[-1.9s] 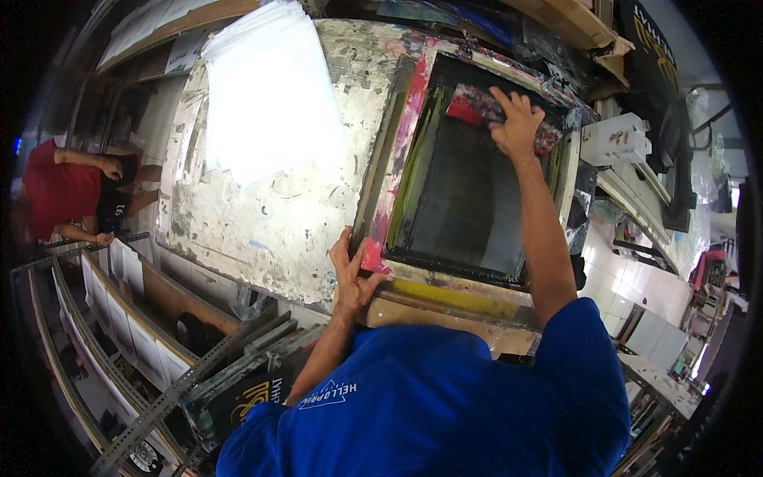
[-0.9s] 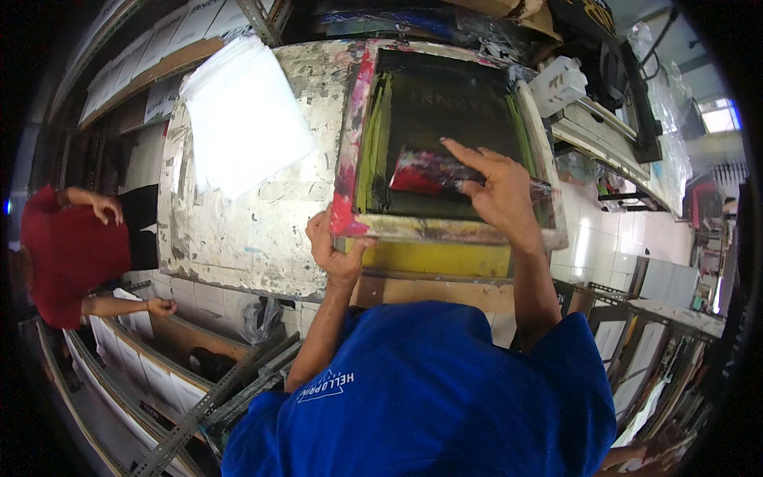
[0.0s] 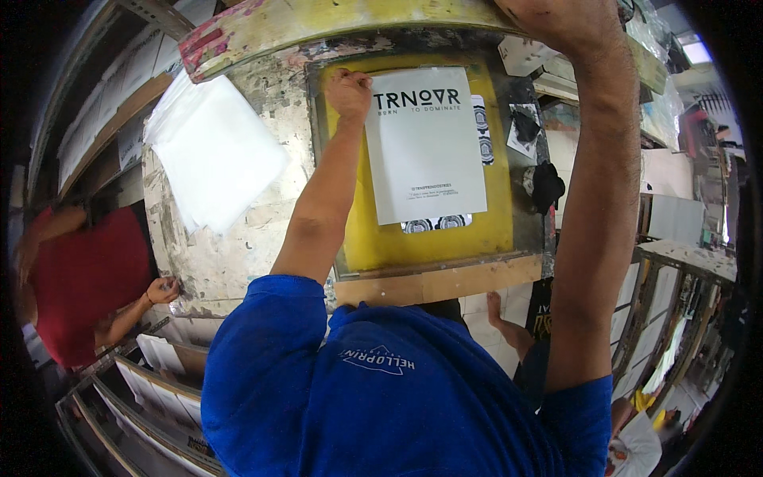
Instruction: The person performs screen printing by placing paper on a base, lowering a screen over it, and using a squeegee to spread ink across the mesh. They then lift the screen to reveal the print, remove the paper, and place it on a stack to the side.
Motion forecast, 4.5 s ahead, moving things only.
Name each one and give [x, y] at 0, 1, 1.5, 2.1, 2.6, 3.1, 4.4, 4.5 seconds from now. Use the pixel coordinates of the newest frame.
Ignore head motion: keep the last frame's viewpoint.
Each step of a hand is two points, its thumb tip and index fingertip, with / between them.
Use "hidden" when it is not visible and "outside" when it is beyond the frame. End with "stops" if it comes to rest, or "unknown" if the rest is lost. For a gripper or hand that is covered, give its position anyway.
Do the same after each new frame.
wooden printing screen: [405, 18] outside outside outside [433, 10] [445, 23] [416, 135] [418, 134]
ink-stained red squeegee: hidden outside outside outside hidden hidden [431, 141] [428, 111]
white sheet: [427, 145] [241, 233] [132, 336] [132, 336] [132, 336] [132, 336] hidden hidden
white sheet: hidden hidden [212, 148] [287, 147] hidden hidden hidden hidden
left hand: [366, 78]/[363, 75] [192, 272]/[188, 278] [284, 143]/[276, 140] [343, 159]/[333, 145] unknown
right hand: outside outside outside outside outside outside [430, 153]/[409, 119] [427, 122]/[405, 89]

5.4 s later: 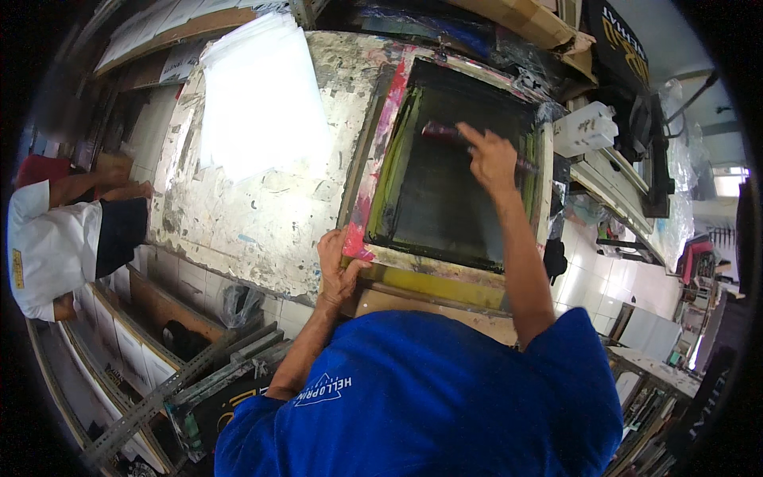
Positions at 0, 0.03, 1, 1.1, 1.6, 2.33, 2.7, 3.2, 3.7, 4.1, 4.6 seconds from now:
wooden printing screen: [459, 167] [458, 165] [543, 63] [552, 62] [508, 37] [501, 54] [509, 46] [509, 45] [537, 60] [519, 98] [495, 144]
ink-stained red squeegee: [479, 145] [479, 158] [566, 35] [575, 36] [588, 24] [571, 34] [573, 31] [579, 30] [611, 65] [577, 94] [532, 131]
white sheet: hidden hidden [470, 176] [471, 176] [366, 155] [234, 201] stops
white sheet: hidden hidden hidden hidden hidden hidden [270, 89] [363, 138] [457, 169] [459, 186] [462, 224]
left hand: [372, 263]/[350, 228] [372, 262]/[350, 227] [423, 102]/[417, 93] [430, 102]/[425, 98] [267, 141]/[266, 141] [265, 136]/[252, 127] [324, 121]/[318, 120] [396, 184]/[389, 163] [467, 229]/[478, 207] unknown
right hand: [473, 151]/[461, 124] [473, 161]/[461, 134] [574, 71]/[588, 22] [584, 70]/[593, 18] [586, 57]/[585, 11] [583, 67]/[581, 18] [583, 66]/[582, 16] [577, 69]/[579, 15] [573, 58]/[573, 22] unknown

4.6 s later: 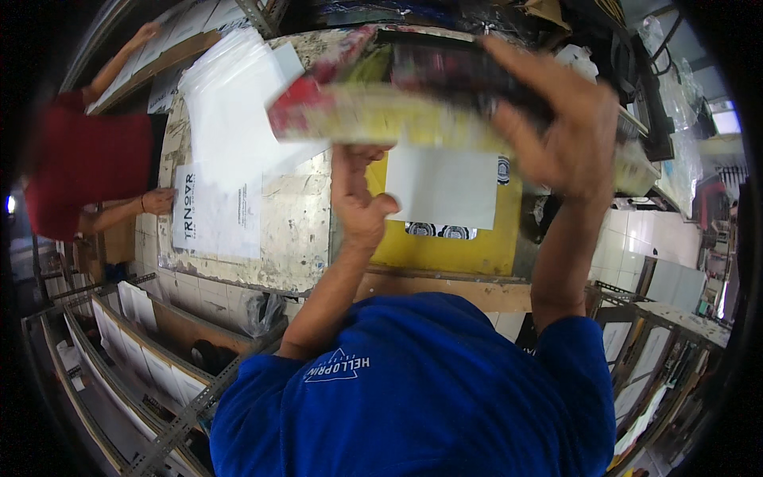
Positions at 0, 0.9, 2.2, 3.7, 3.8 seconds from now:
wooden printing screen: [447, 95] [440, 139] [447, 127] outside outside
ink-stained red squeegee: [483, 74] [457, 133] [467, 175] outside outside
white sheet: [441, 188] hidden hidden [309, 139] [300, 143]
left hand: [403, 200]/[342, 130] [372, 248]/[349, 214] [371, 234]/[328, 200] [229, 162]/[232, 162] [221, 172]/[225, 172]
right hand: [506, 106]/[489, 47] [452, 144]/[441, 106] [469, 185]/[449, 137] outside outside

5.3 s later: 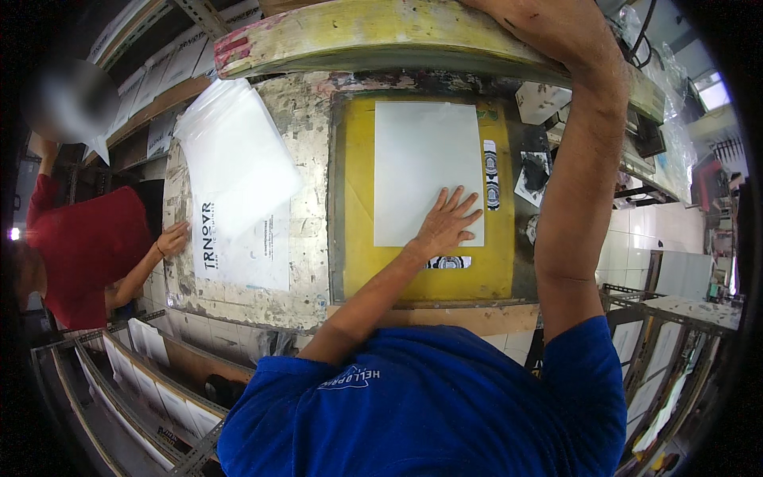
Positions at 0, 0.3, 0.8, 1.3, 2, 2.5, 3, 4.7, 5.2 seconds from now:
wooden printing screen: [435, 42] [434, 43] [441, 60] [428, 172] [426, 171] [424, 169] [428, 171] hidden [403, 46]
ink-stained red squeegee: hidden hidden hidden [450, 230] [438, 151] [427, 79] [441, 140] hidden outside
white sheet: [428, 174] [430, 181] [433, 183] hidden hidden hidden hidden [373, 168] [246, 238]
left hand: [472, 237]/[479, 212] [474, 247]/[482, 221] [456, 230]/[448, 189] [371, 276]/[336, 241] [372, 285]/[346, 257] [374, 288]/[345, 259] [372, 286]/[337, 257] [280, 162]/[280, 162] [187, 265]/[185, 269]
right hand: outside outside [459, 7]/outside [443, 240]/[427, 207] [436, 161]/[421, 128] [425, 84]/[409, 62] [447, 144]/[437, 107] unknown

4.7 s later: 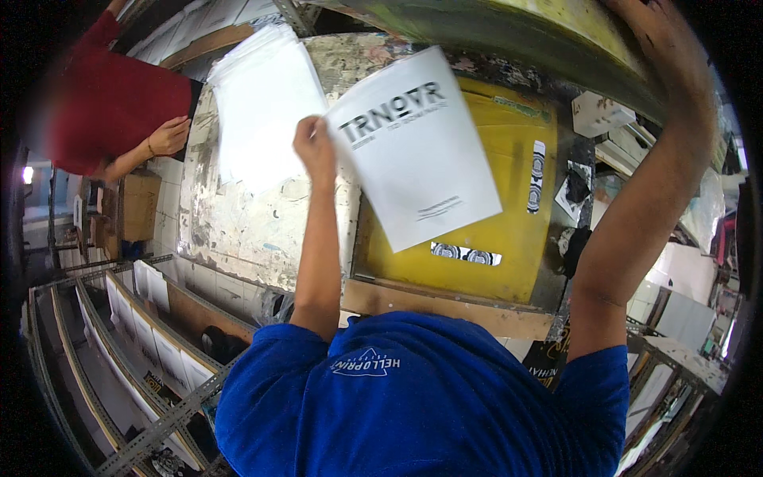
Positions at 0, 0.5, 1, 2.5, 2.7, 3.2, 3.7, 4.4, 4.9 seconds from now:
wooden printing screen: hidden [497, 28] [493, 15] [522, 41] [520, 49] [479, 147] [490, 158] [492, 140] [498, 141]
ink-stained red squeegee: hidden outside outside hidden hidden [527, 168] [524, 168] [524, 118] [525, 121]
white sheet: [415, 145] [269, 197] [262, 202] [262, 202] hidden hidden hidden hidden hidden
white sheet: hidden hidden [268, 106] [473, 171] [475, 172] [465, 247] [476, 227] [473, 205] hidden
left hand: [318, 124]/[319, 123] [203, 218]/[200, 222] [339, 138]/[330, 130] [487, 230]/[494, 198] [489, 227]/[496, 190] [412, 245]/[336, 160] [444, 230]/[437, 198] [449, 232]/[443, 193] unknown

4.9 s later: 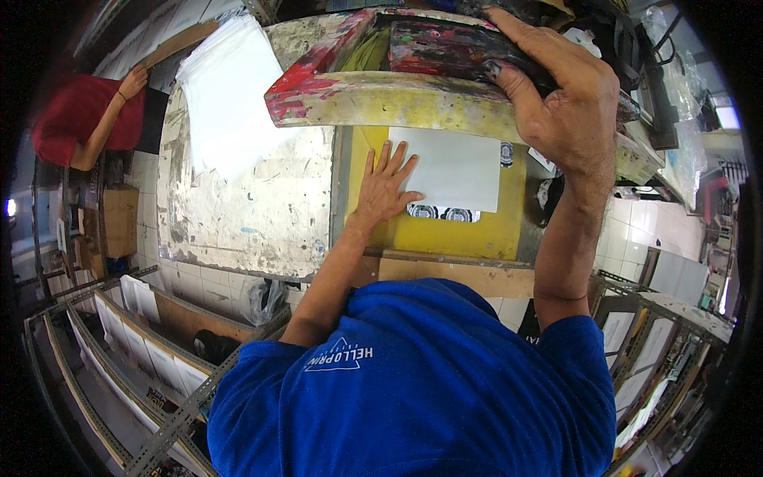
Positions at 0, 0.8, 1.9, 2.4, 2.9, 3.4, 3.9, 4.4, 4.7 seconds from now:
wooden printing screen: [453, 72] [445, 109] [431, 127] [436, 117] [446, 84] outside outside outside outside
ink-stained red squeegee: [477, 50] [473, 173] [448, 41] [453, 79] [481, 156] outside outside outside outside
white sheet: hidden hidden hidden hidden [422, 197] [443, 133] [427, 116] [273, 168] [262, 182]
right hand: [507, 74]/[508, 17] [469, 176]/[456, 138] [442, 47]/[429, 19] [448, 84]/[430, 64] [467, 188]/[462, 126] outside outside outside outside

